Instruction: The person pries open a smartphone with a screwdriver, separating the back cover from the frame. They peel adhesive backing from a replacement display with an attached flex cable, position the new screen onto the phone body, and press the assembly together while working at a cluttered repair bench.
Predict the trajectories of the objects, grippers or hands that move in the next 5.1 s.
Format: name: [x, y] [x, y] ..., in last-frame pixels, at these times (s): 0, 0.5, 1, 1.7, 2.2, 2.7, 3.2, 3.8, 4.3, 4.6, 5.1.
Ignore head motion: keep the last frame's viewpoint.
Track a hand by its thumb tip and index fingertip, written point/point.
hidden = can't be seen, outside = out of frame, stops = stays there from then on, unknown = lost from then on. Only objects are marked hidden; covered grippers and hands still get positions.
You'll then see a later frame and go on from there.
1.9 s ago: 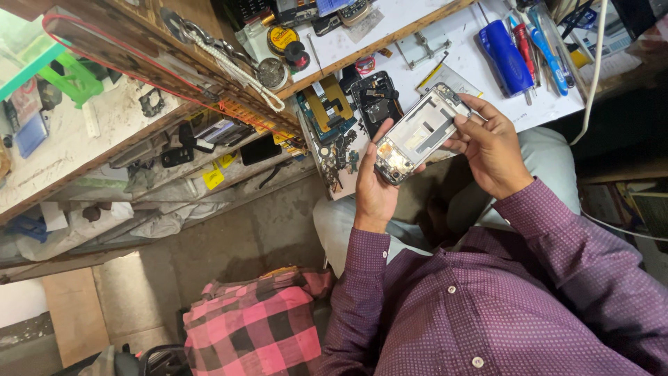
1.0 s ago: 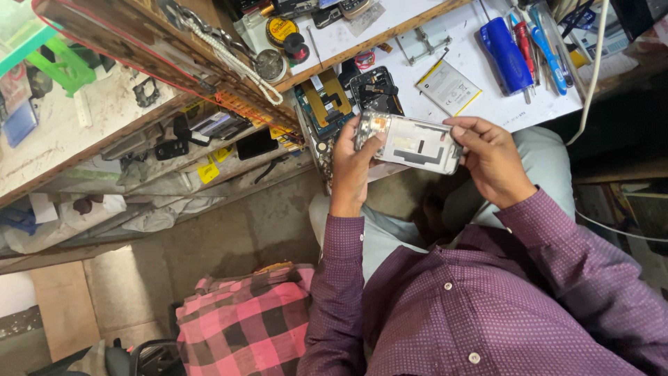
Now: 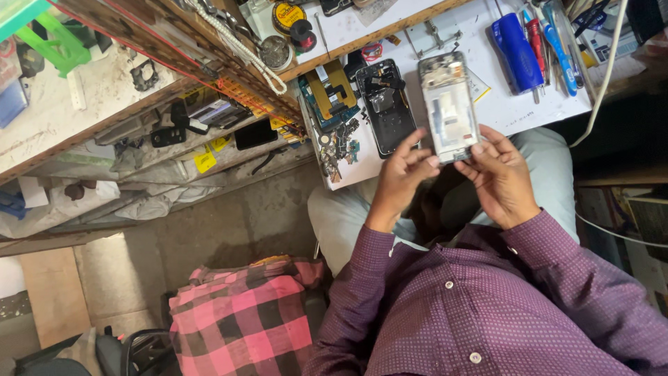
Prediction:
silver phone mid-frame: [449, 109] [438, 105] [393, 107] [398, 116] stops
blue display packaging sleeve: outside outside outside outside outside outside outside [408, 99] [398, 100] [375, 96] [338, 83]
left hand: [435, 159]/[424, 129] [397, 152]/[378, 130] [394, 157]/[382, 136] [390, 126]/[372, 102] outside outside [404, 5]/outside [375, 103]/[388, 59] [366, 99]/[369, 58] [341, 94]/[348, 55] [309, 81]/[310, 39]
right hand: [478, 148]/[477, 130] [466, 142]/[467, 122] [424, 128]/[423, 114] [424, 134]/[429, 115] [446, 164]/[443, 147] [473, 172]/[468, 156] [482, 132]/[481, 103] [430, 110]/[414, 103] [429, 118]/[412, 117] [420, 135]/[418, 125] [446, 142]/[443, 130]

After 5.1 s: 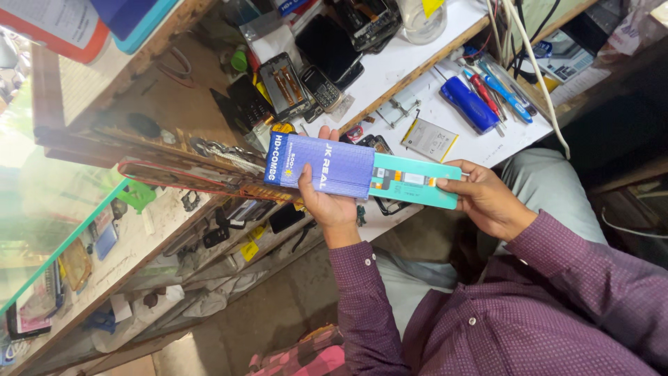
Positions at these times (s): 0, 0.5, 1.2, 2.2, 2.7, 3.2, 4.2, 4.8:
blue display packaging sleeve: [319, 166] [336, 159] [313, 89] [278, 71] stops
teal replacement display with flex cable: [411, 181] [425, 190] [469, 189] [454, 196] [433, 179] [415, 164] [406, 155] [407, 158]
small red pull tab: hidden hidden hidden [462, 148] [415, 142] [390, 132] [382, 127] [380, 129]
left hand: [306, 166]/[303, 134] [307, 153]/[317, 126] [301, 96]/[307, 95] [424, 225]/[431, 193] [437, 211]/[431, 188] [414, 188]/[414, 172] [410, 184]/[404, 168] [410, 186]/[402, 170]
right hand: [442, 181]/[438, 172] [456, 183]/[448, 173] [502, 185]/[491, 175] [456, 171]/[438, 148] [443, 151]/[433, 115] [457, 208]/[443, 173] [454, 214]/[457, 196] [447, 209]/[456, 188]

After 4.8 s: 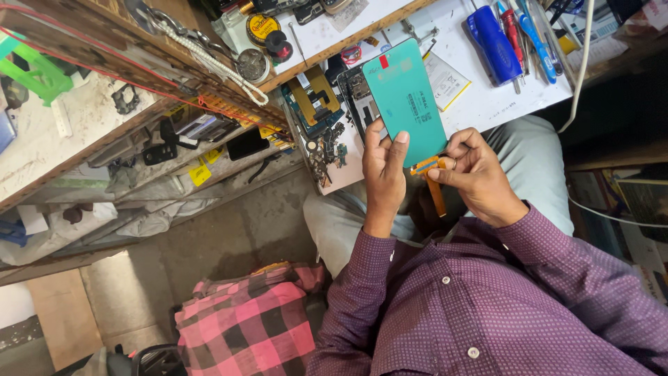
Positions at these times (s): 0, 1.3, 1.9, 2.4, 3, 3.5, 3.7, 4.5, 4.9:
teal replacement display with flex cable: [405, 103] [418, 149] [421, 156] [424, 159] stops
small red pull tab: [383, 62] [403, 113] [412, 123] stops
left hand: [402, 135]/[396, 116] [409, 143]/[412, 137] [416, 149]/[418, 140] [418, 152]/[419, 144] [416, 151]/[419, 143] [412, 150]/[414, 144] [413, 150]/[416, 144] stops
right hand: [435, 168]/[449, 147] [439, 160]/[442, 129] [436, 126]/[433, 110] [427, 120]/[427, 112] [415, 123]/[424, 113] [434, 125]/[422, 106] stops

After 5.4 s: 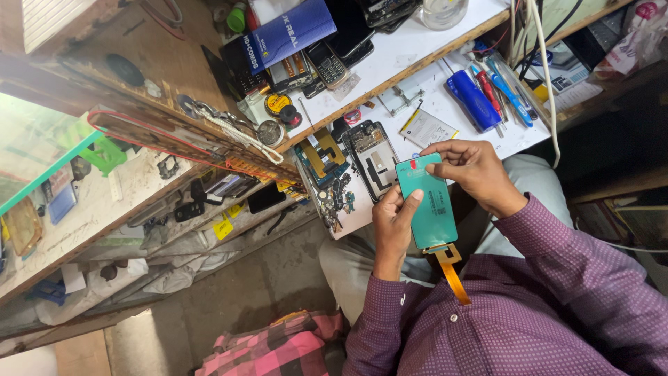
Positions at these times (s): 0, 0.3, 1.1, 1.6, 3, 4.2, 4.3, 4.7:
teal replacement display with flex cable: [427, 202] [428, 202] [429, 201] [430, 201] [434, 206] [437, 196] stops
left hand: [419, 192]/[422, 184] [420, 192]/[422, 182] [419, 192]/[422, 183] [421, 192]/[422, 181] [427, 191]/[426, 181] [410, 183]/[408, 168] [405, 179]/[407, 166] [405, 176]/[407, 173]
right hand: [431, 168]/[421, 153] [433, 168]/[422, 153] [431, 168]/[422, 152] [432, 165]/[423, 152] [426, 172]/[419, 155] [435, 174]/[429, 151] [435, 176]/[430, 153] [432, 182]/[425, 153]

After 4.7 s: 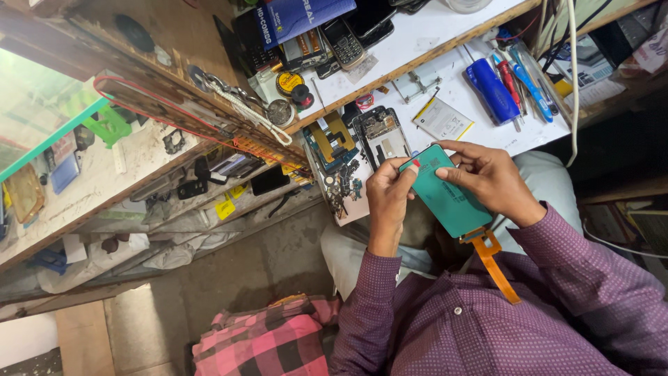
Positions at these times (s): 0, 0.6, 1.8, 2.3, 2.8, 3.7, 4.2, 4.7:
teal replacement display with flex cable: [446, 192] [446, 198] [438, 185] [438, 187] [445, 175] [459, 202] [444, 187] [447, 187]
small red pull tab: [416, 163] [460, 169] hidden [497, 160] [481, 165] [455, 174] [439, 169] [441, 163]
left hand: [414, 167]/[416, 164] [420, 166]/[417, 169] [404, 158]/[405, 160] [403, 161]/[405, 163] [432, 172]/[429, 160] [455, 184]/[455, 177] [438, 178]/[440, 174] [440, 177]/[428, 156]
right hand: [441, 175]/[436, 145] [432, 169]/[432, 151] [513, 104]/[515, 69] [516, 114]/[469, 115] [455, 170]/[449, 170] [497, 144]/[431, 135] [458, 161]/[458, 147] [454, 164]/[457, 156]

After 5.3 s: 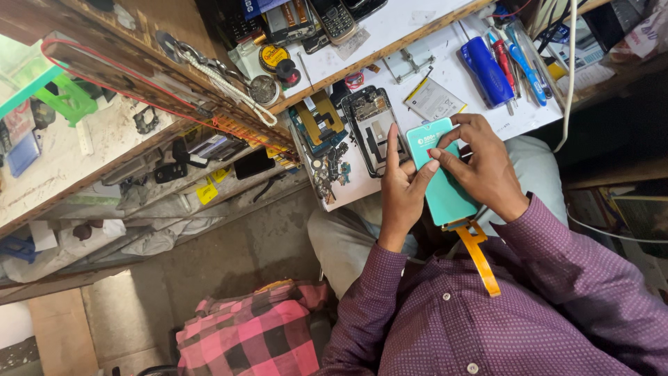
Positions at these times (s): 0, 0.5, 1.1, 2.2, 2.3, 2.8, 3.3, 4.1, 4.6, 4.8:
silver phone mid-frame: [375, 128] [375, 128] [375, 128] [389, 128] [391, 127] [390, 128] [399, 129] [394, 156] [398, 160] [403, 161]
teal replacement display with flex cable: [443, 172] [439, 167] [467, 151] [510, 144] [509, 144] [508, 138] [500, 130] [474, 145] [475, 148] [472, 144]
small red pull tab: [431, 153] [427, 149] hidden [504, 119] [502, 118] hidden hidden hidden hidden hidden
left hand: [434, 162]/[392, 127] [429, 156]/[426, 148] [453, 134]/[454, 129] [398, 121]/[355, 98] [397, 118]/[354, 95] [391, 119]/[352, 94] [391, 121]/[371, 97] [368, 158]/[363, 119] [375, 169]/[374, 126] [382, 171]/[380, 128]
right hand: [432, 156]/[445, 139] [437, 144]/[440, 127] [510, 148]/[467, 148] [553, 162]/[491, 142] [553, 162]/[491, 142] [549, 156]/[490, 136] [539, 147]/[482, 129] [469, 184]/[477, 142] [465, 199]/[480, 147] [462, 197]/[478, 143]

